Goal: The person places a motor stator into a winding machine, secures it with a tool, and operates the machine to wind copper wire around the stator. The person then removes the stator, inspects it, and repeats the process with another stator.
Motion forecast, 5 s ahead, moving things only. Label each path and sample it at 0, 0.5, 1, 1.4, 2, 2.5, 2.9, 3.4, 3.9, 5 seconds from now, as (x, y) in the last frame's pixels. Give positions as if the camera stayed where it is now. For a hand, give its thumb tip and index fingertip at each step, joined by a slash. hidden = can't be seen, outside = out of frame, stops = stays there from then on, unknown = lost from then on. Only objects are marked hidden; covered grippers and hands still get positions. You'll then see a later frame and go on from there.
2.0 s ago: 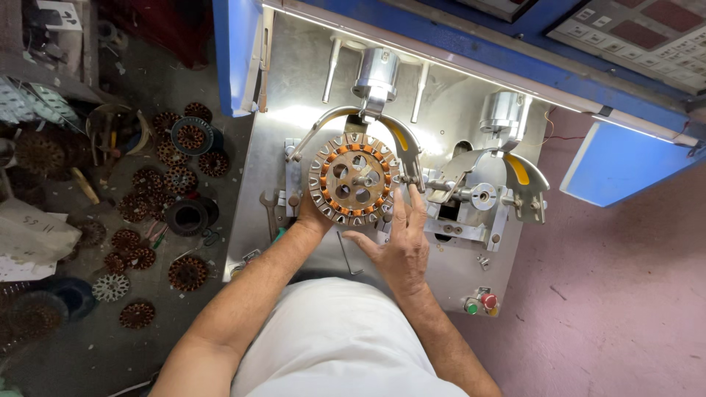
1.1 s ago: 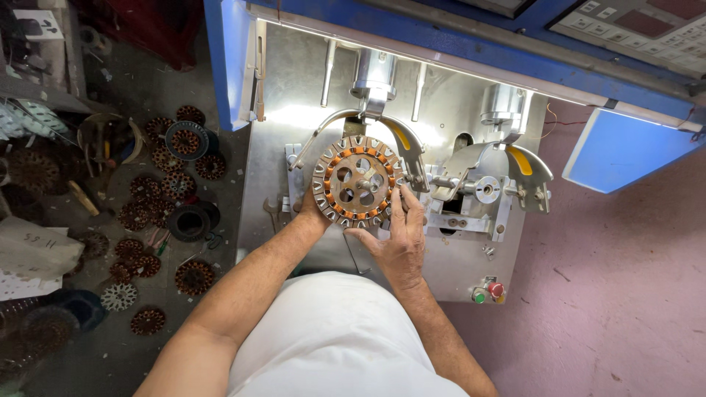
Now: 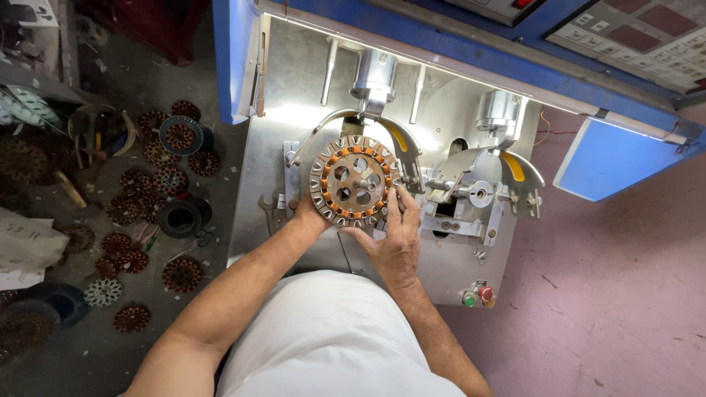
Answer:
round motor stator with copper windings: (355, 182) (352, 188) (356, 178) (356, 178) (356, 178) (356, 178) (356, 178) (356, 178) (352, 166) (353, 165)
left hand: (354, 190)/(354, 179) (285, 260)/(275, 234) (274, 290)/(248, 258) (271, 282)/(245, 248) (253, 266)/(223, 247) (248, 244)/(223, 231) (250, 245)/(223, 232) (344, 236)/(299, 180) (368, 219)/(310, 148) (368, 220)/(312, 146)
right hand: (343, 234)/(391, 188) (345, 235)/(389, 190) (348, 237)/(396, 194) (358, 239)/(403, 199) (362, 242)/(408, 203) (362, 246)/(400, 211) (370, 240)/(401, 212) (406, 80)/(426, 62) (364, 78)/(379, 79) (350, 77)/(387, 74)

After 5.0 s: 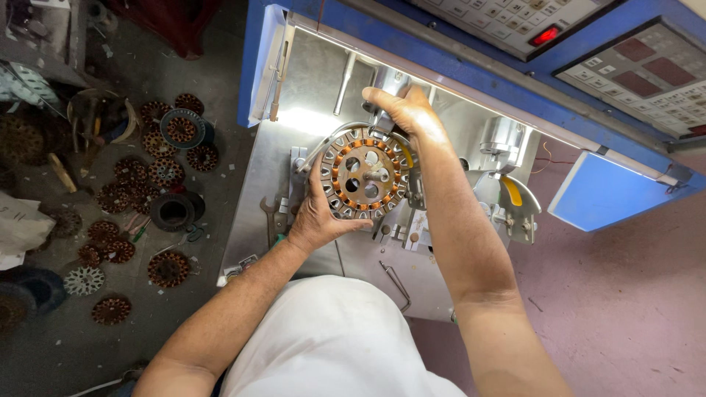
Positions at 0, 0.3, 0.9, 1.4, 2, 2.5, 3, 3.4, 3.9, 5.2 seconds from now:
round motor stator with copper windings: (364, 174) (366, 177) (357, 192) stops
left hand: (370, 228)/(324, 153) (372, 229)/(325, 153) (269, 276)/(247, 266) (262, 283)/(249, 266) (262, 292)/(240, 254) (260, 292)/(241, 253) (259, 281)/(238, 252) (257, 279)/(241, 252) (262, 284)/(236, 273) (260, 288)/(249, 266)
right hand: (366, 92)/(397, 92) (368, 95)/(405, 94) (405, 132)/(446, 101) (407, 193)/(429, 164) (404, 196)/(423, 167) (404, 195)/(422, 166) (403, 195)/(424, 165) (406, 195)/(427, 166) (394, 122)/(416, 97) (415, 130)/(426, 115)

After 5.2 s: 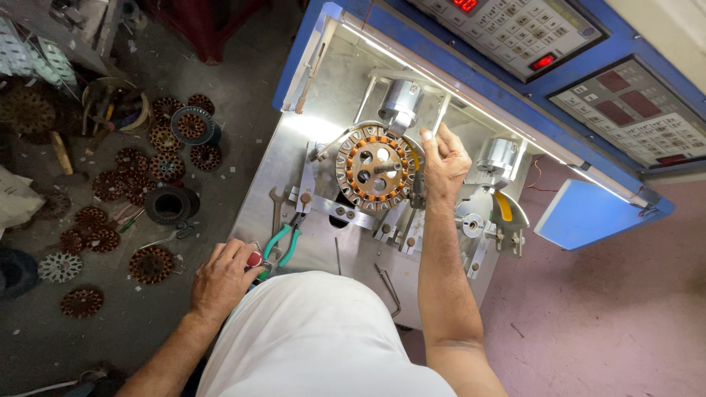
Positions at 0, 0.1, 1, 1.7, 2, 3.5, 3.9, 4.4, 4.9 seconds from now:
left hand: (263, 271)/(254, 248) (263, 275)/(255, 243) (265, 270)/(249, 236) (261, 273)/(248, 258) (242, 272)/(236, 236) (242, 260)/(220, 229) (246, 260)/(223, 227) (244, 265)/(224, 224) (241, 270)/(224, 220)
right hand: (428, 133)/(438, 121) (426, 134)/(438, 121) (448, 150)/(454, 143) (441, 183)/(447, 178) (439, 187)/(445, 181) (440, 193)/(446, 186) (441, 204)/(449, 197) (418, 241)/(427, 233) (384, 263)/(392, 254)

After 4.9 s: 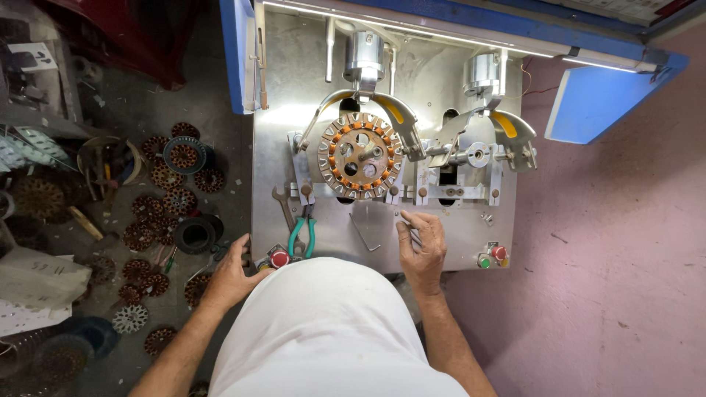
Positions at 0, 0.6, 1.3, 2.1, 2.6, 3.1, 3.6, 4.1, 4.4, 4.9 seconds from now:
left hand: (275, 273)/(244, 234) (277, 274)/(240, 229) (277, 274)/(237, 232) (277, 273)/(235, 237) (284, 278)/(235, 237) (285, 273)/(235, 235) (283, 273)/(238, 235) (280, 253)/(233, 224) (289, 251)/(247, 219) (321, 223)/(288, 182)
right hand: (399, 224)/(404, 213) (385, 223)/(389, 211) (387, 210)/(391, 196) (371, 100)/(378, 74) (364, 93)/(363, 86) (373, 101)/(371, 96) (372, 101)/(369, 96) (376, 102)/(372, 97) (381, 100)/(381, 92) (382, 60)/(385, 45)

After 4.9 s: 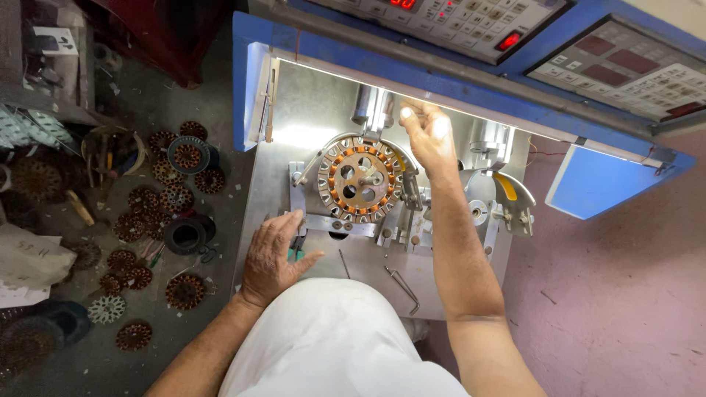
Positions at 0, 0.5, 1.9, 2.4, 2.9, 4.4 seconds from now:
left hand: (322, 256)/(297, 213) (344, 236)/(309, 177) (352, 229)/(312, 168) stops
right hand: (403, 111)/(407, 96) (413, 84)/(452, 50) (402, 78)/(456, 26) (402, 77)/(456, 28) (403, 76)/(457, 29) (403, 82)/(468, 27)

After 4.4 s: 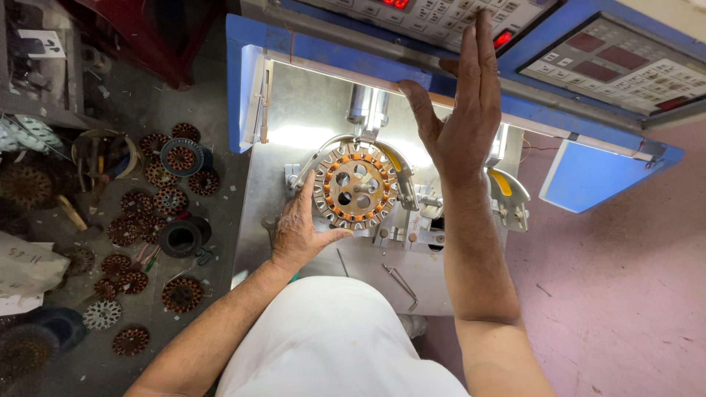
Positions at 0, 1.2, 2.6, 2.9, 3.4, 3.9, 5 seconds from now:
left hand: (353, 238)/(311, 173) (353, 237)/(310, 171) (367, 235)/(314, 172) (366, 235)/(314, 173) (359, 239)/(311, 171) (342, 233)/(311, 172) (281, 174)/(274, 168)
right hand: (400, 85)/(467, 28) (397, 92)/(469, 32) (368, 109)/(369, 120) (368, 110)/(369, 121) (366, 110)/(368, 121) (386, 116)/(393, 114) (441, 102)/(480, 64)

